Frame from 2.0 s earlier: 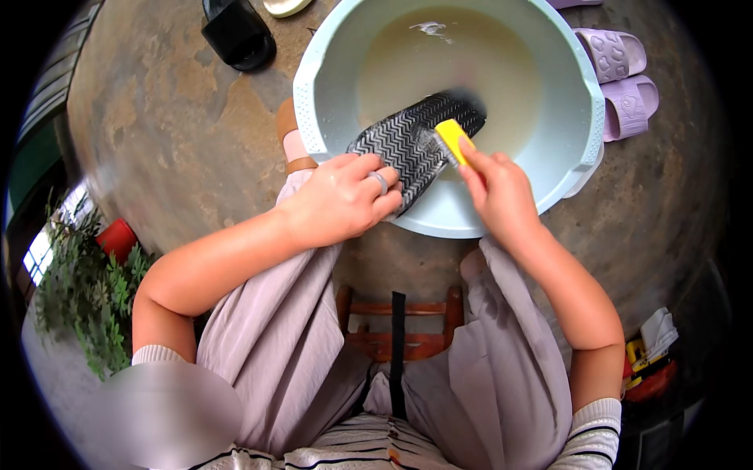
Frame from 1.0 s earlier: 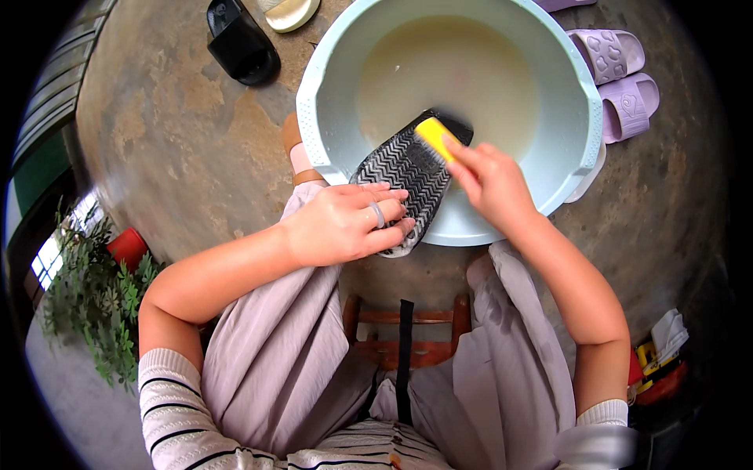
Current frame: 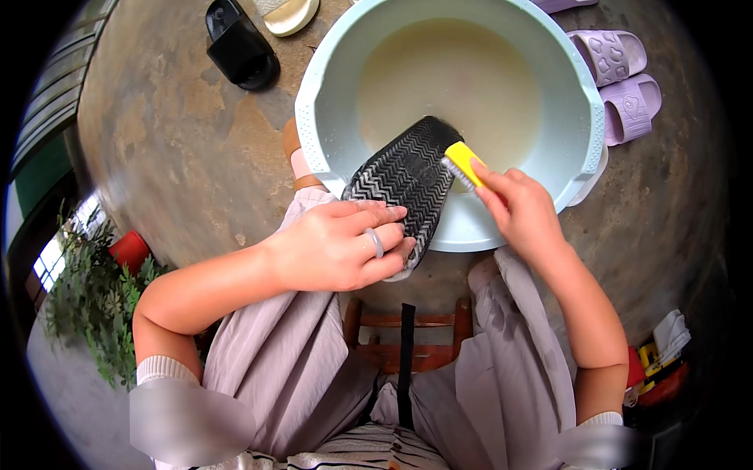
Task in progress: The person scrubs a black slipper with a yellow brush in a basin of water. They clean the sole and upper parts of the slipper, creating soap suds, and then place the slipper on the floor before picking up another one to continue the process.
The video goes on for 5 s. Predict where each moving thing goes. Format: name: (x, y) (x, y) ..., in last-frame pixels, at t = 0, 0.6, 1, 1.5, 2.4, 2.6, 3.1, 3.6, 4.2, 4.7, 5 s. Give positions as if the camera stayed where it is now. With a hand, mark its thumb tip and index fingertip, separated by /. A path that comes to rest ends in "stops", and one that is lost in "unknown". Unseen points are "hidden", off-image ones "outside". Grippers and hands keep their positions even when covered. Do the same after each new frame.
black slipper: (402, 190) (340, 121) (378, 108) (392, 114) (432, 41) (425, 38) (426, 31) (422, 35) (420, 34) (423, 77) (425, 105)
yellow scrub brush with red handle: (471, 170) (419, 106) (446, 87) (468, 113) (515, 12) (501, 13) (446, 116) (470, 106) (469, 86) (545, 123) (474, 108)
left hand: (390, 243)/(402, 243) (291, 163)/(286, 164) (321, 162)/(355, 147) (344, 156)/(380, 126) (431, 137)/(398, 29) (418, 118)/(399, 24) (405, 113)/(399, 28) (405, 114)/(382, 25) (405, 115)/(376, 30) (390, 153)/(391, 60) (395, 165)/(405, 93)
right hand: (477, 198)/(468, 170) (427, 138)/(420, 95) (450, 122)/(447, 74) (459, 141)/(466, 106) (475, 45)/outside (478, 48)/outside (470, 136)/(458, 93) (472, 133)/(466, 91) (472, 130)/(468, 89) (532, 151)/(542, 112) (476, 134)/(475, 99)

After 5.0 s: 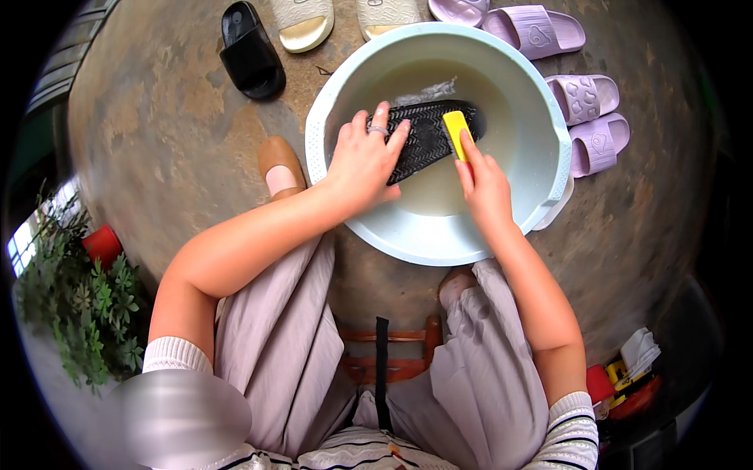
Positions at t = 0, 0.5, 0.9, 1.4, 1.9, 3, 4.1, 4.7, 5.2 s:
black slipper: (418, 135) (410, 138) (423, 136) (440, 126) (432, 105) (465, 118) (427, 153) (429, 164) (423, 152)
yellow scrub brush with red handle: (460, 141) (443, 137) (406, 161) (456, 153) (475, 109) (459, 101) (579, 170) (533, 214) (439, 182)
left hand: (383, 186)/(401, 122) (371, 191)/(371, 125) (398, 187)/(387, 118) (395, 160)/(424, 112) (399, 134)/(437, 72) (405, 164)/(422, 72) (377, 199)/(397, 111) (393, 204)/(403, 126) (392, 201)/(384, 129)
right hand: (459, 165)/(462, 133) (429, 168)/(432, 136) (423, 190)/(423, 150) (460, 177)/(466, 147) (474, 130)/(481, 101) (459, 150)/(469, 102) (568, 189)/(586, 162) (531, 226)/(538, 208) (447, 204)/(449, 175)

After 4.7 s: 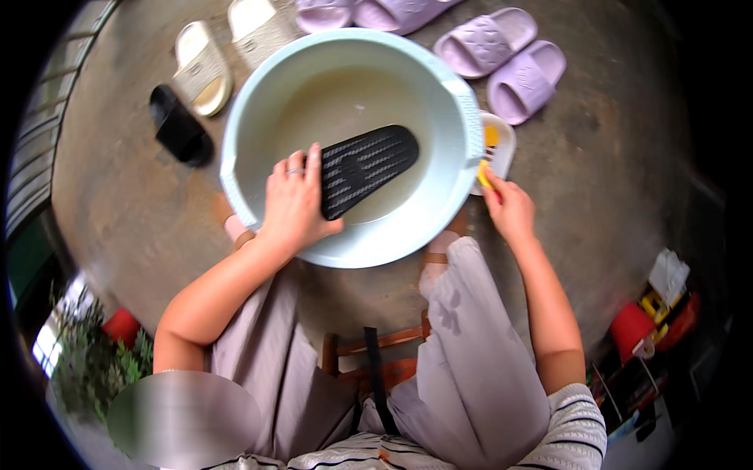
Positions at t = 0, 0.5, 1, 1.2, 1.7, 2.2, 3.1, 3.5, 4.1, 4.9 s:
black slipper: (351, 170) (342, 161) (333, 162) (333, 162) (333, 164) (338, 162) (342, 152) (342, 156) (350, 174) (333, 164)
yellow scrub brush with red handle: (486, 177) (361, 184) (335, 167) (340, 148) (338, 148) (336, 160) (362, 165) (378, 176) (350, 141) (358, 103)
left hand: (332, 218)/(312, 146) (330, 216)/(299, 154) (322, 209)/(292, 147) (322, 212)/(295, 146) (320, 213)/(297, 146) (322, 214)/(297, 147) (302, 175)/(319, 126) (323, 181)/(335, 166) (335, 205)/(342, 201) (291, 203)/(284, 198)
right hand: (488, 190)/(489, 170) (377, 201)/(367, 173) (349, 187)/(342, 162) (344, 180)/(338, 154) (347, 180)/(341, 153) (344, 185)/(339, 156) (369, 189)/(364, 163) (387, 195)/(383, 167) (359, 169)/(357, 146) (363, 130)/(368, 97)

